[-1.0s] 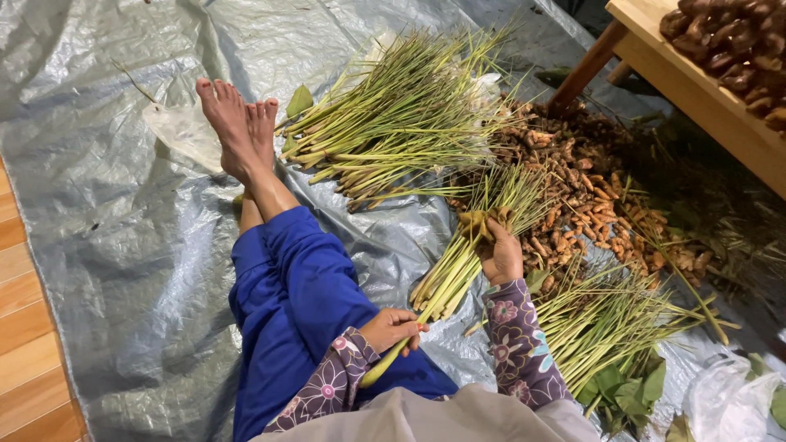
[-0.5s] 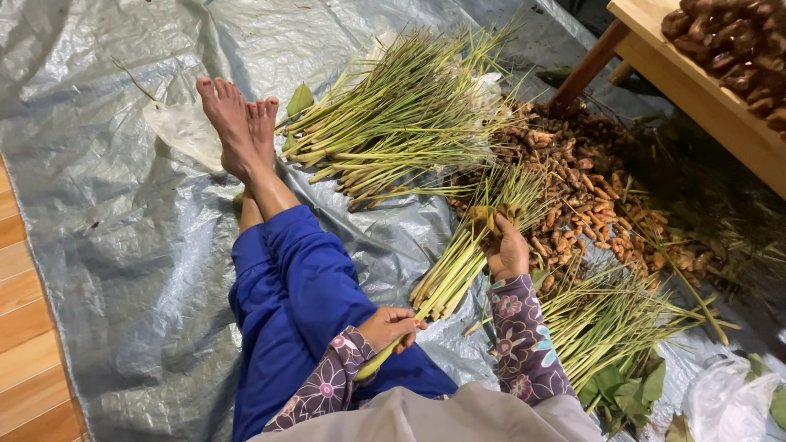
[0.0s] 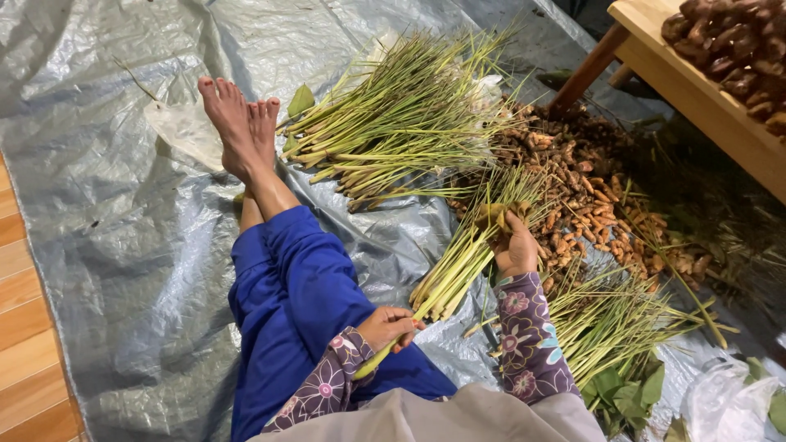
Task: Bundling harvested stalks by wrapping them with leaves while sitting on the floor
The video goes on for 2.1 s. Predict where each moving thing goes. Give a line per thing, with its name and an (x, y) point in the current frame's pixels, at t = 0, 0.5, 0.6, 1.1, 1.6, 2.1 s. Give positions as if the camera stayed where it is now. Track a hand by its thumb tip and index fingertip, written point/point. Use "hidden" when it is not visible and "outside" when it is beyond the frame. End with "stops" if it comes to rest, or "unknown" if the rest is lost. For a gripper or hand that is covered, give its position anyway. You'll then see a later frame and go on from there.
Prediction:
yellow-brown leaf: (494, 214) (507, 208) (508, 205) (558, 200) (493, 266) (411, 298)
left hand: (419, 324)/(422, 328) (419, 324)/(420, 328) (417, 323)/(420, 328) (413, 321)/(418, 324) (410, 302)/(413, 303) (416, 308)/(419, 306)
right hand: (508, 210)/(504, 213) (522, 204)/(520, 206) (523, 202)/(523, 204) (576, 202)/(581, 208) (493, 253)/(490, 250) (419, 296)/(408, 291)

